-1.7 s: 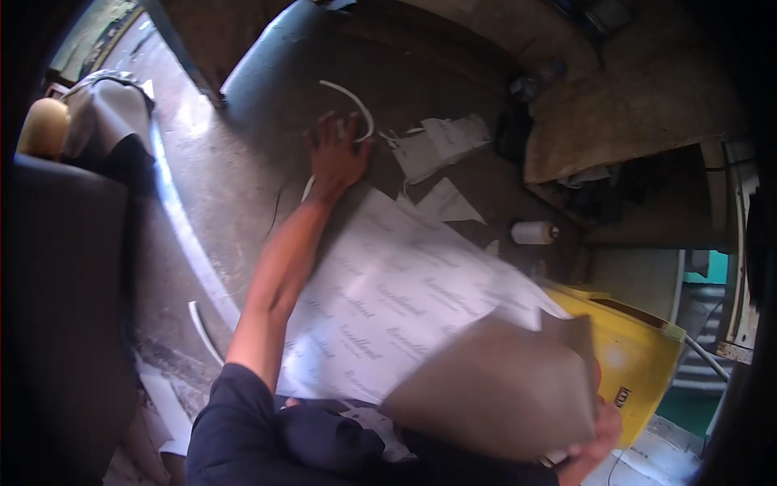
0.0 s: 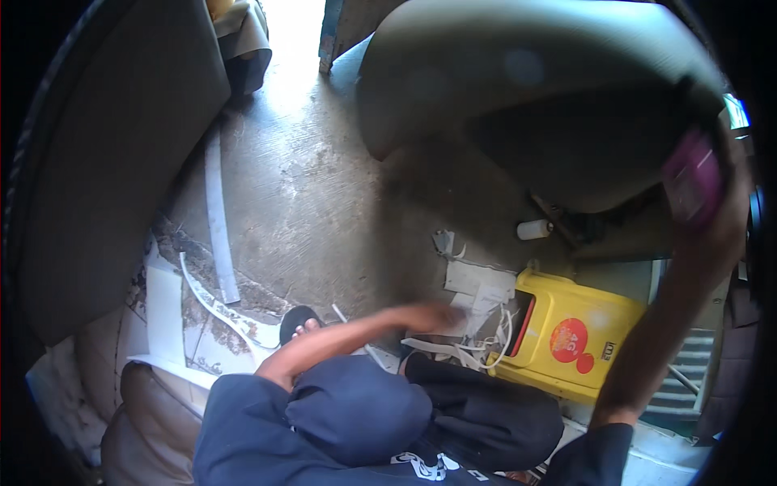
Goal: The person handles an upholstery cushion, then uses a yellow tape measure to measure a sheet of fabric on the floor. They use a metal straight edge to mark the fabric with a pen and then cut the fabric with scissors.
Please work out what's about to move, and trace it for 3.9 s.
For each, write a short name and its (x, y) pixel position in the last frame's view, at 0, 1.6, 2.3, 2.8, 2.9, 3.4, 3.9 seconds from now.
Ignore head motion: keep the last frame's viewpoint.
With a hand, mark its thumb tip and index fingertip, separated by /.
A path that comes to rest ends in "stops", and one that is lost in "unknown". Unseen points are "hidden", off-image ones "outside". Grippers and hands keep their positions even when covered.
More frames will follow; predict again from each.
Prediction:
grey fabric sheet with white printed backing: (534, 103) (344, 210) (306, 222) (440, 165) (413, 153) (383, 183) (351, 194)
left hand: (453, 327)/(463, 321) (297, 237)/(311, 226) (92, 203)/(100, 207) (522, 420)/(543, 414) (482, 388)/(502, 374) (288, 178)/(271, 172) (239, 268)/(241, 267)
right hand: (717, 154)/(708, 127) (387, 305)/(386, 304) (395, 284)/(383, 275) (498, 44)/(504, 15) (521, 87)/(536, 60) (470, 224)/(487, 217) (472, 228)/(476, 231)

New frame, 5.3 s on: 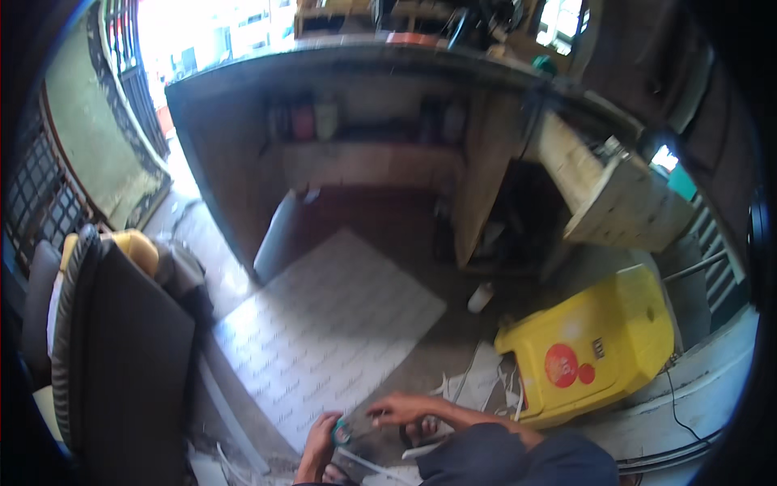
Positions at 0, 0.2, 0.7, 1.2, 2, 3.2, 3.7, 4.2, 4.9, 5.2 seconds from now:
pink tape measure with yellow blade: (341, 431) (274, 427) (280, 416) (284, 437) (320, 426) (293, 442) (295, 442) (297, 440) stops
black pen: hidden hidden hidden hidden (477, 410) (417, 358) (401, 359) (344, 404) (319, 416) (318, 416)
left hand: (329, 420)/(337, 416) (265, 410)/(272, 406) (292, 415)/(289, 410) (284, 430)/(284, 434) (317, 412)/(322, 418) (293, 439)/(288, 443) (294, 439)/(289, 443) (297, 438)/(292, 439) stops
right hand: (377, 419)/(371, 410) (400, 354)/(392, 342) (385, 346)/(371, 323) outside/(484, 475) (470, 417)/(470, 411) (409, 362)/(414, 358) (396, 363)/(399, 362) (329, 394)/(346, 415) (310, 421)/(310, 420) (310, 422)/(309, 420)

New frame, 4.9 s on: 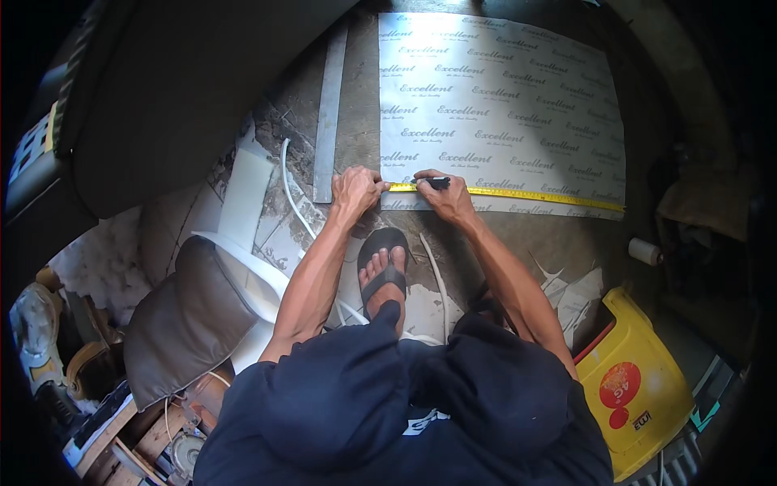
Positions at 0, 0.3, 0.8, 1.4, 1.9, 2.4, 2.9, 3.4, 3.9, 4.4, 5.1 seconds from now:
pink tape measure with yellow blade: (386, 187) (386, 188) (387, 188) (387, 187) (387, 187) (387, 188) (384, 186) (387, 188) (368, 177) (361, 99) (372, 56)
black pen: (435, 182) (432, 182) (432, 182) (431, 182) (433, 182) (432, 183) (432, 184) (420, 202) (458, 225) (474, 263) (502, 158)
left hand: (388, 185)/(380, 182) (388, 186)/(382, 183) (388, 186)/(382, 183) (389, 187)/(381, 183) (389, 186)/(381, 184) (389, 186)/(381, 183) (389, 183)/(380, 181) (381, 186)/(370, 182) (362, 171)/(355, 178) (361, 97)/(351, 101) (364, 55)/(354, 57)
right hand: (421, 181)/(418, 177) (420, 181)/(417, 177) (419, 182)/(416, 178) (417, 182)/(416, 178) (418, 182)/(416, 178) (420, 183)/(418, 178) (422, 183)/(420, 173) (419, 198)/(415, 176) (460, 212)/(464, 198) (474, 255)/(479, 238) (493, 154)/(498, 139)

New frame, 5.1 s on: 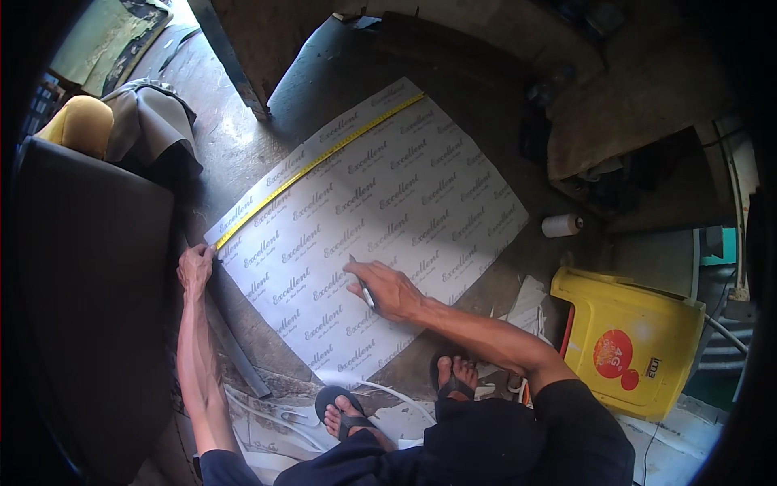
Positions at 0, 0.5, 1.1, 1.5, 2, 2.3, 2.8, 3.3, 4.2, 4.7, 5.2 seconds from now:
pink tape measure with yellow blade: (215, 248) (212, 248) (215, 248) (215, 248) (225, 371) (269, 458) (277, 448) stops
black pen: (363, 286) (276, 190) (246, 203) (239, 208) (360, 294) (403, 317) (407, 379) (379, 368) (372, 367) (370, 361) (374, 358)
long metal straight edge: (227, 334) (227, 334) (227, 334) (227, 334) (227, 334) (227, 334) (207, 332) (218, 328) (267, 328) (268, 316) (271, 326)
left hand: (210, 247)/(205, 250) (217, 244)/(212, 247) (220, 243)/(216, 244) (220, 242)/(218, 244) (238, 355)/(229, 350) (269, 443)/(252, 446) (256, 357)/(237, 359) (265, 346)/(243, 348) (331, 358)/(313, 361) (305, 313)/(279, 317) (300, 321)/(294, 323)
right hand: (353, 289)/(350, 270) (257, 199)/(256, 202) (231, 218)/(236, 216) (228, 222)/(231, 219) (342, 283)/(338, 260) (391, 305)/(386, 283) (391, 381)/(383, 373) (360, 368)/(357, 358) (357, 369)/(355, 358) (361, 356)/(352, 338) (367, 353)/(354, 341)

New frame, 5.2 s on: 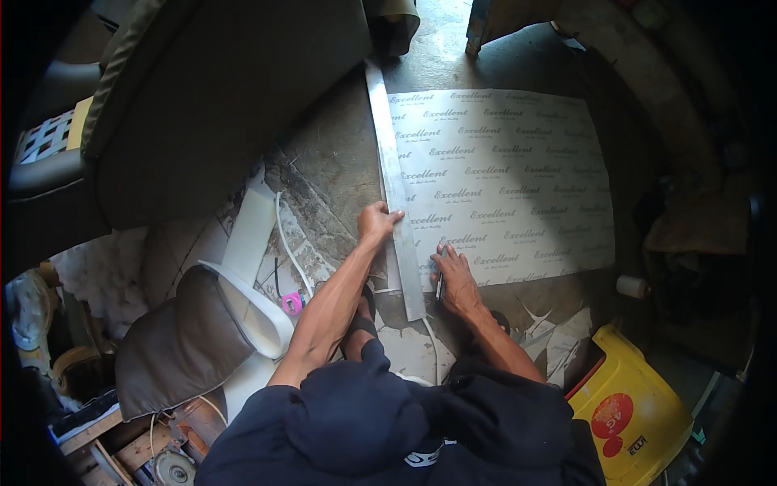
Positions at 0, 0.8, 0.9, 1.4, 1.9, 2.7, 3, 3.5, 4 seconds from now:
black pen: (439, 283) (440, 284) (439, 285) (439, 258) (409, 113) (419, 308) (505, 312) (579, 309) hidden
long metal straight edge: (393, 188) (394, 187) (395, 189) (392, 186) (395, 178) (388, 180) (375, 173) (324, 155) (312, 189)
left hand: (401, 213)/(393, 213) (396, 211)/(389, 214) (397, 209)/(389, 212) (398, 212)/(389, 213) (402, 217)/(389, 221) (395, 217)/(386, 220) (355, 189)/(350, 187) (327, 206)/(315, 200) (403, 245)/(389, 238)
right hand: (437, 275)/(435, 258) (439, 275)/(435, 258) (439, 273)/(435, 256) (429, 255)/(432, 242) (399, 112)/(406, 102) (416, 308)/(416, 292) (489, 315)/(497, 297) (561, 308)/(580, 286) unknown

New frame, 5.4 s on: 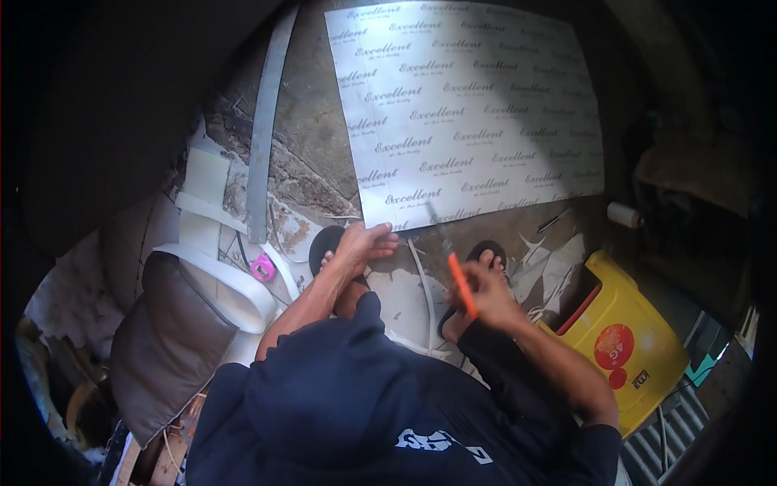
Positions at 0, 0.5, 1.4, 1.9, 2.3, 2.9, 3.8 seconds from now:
grey fabric sheet with white printed backing: (467, 112) (471, 115) (469, 113) (468, 108) (466, 105) (465, 105) (456, 98)
orange-handled scissors: (453, 261) (410, 259) (404, 246) (399, 222) (393, 204) (386, 174) (373, 141)
left hand: (392, 225)/(393, 229) (389, 225)/(392, 226) (389, 225)/(391, 226) (386, 228)/(389, 227) (384, 231)/(386, 229) (383, 233)/(385, 233) (381, 239)/(384, 239)
right hand: (453, 287)/(457, 275) (402, 262)/(405, 283) (394, 250)/(402, 271) (392, 224)/(396, 245) (384, 207)/(392, 230) (376, 174)/(386, 199) (363, 136)/(373, 162)

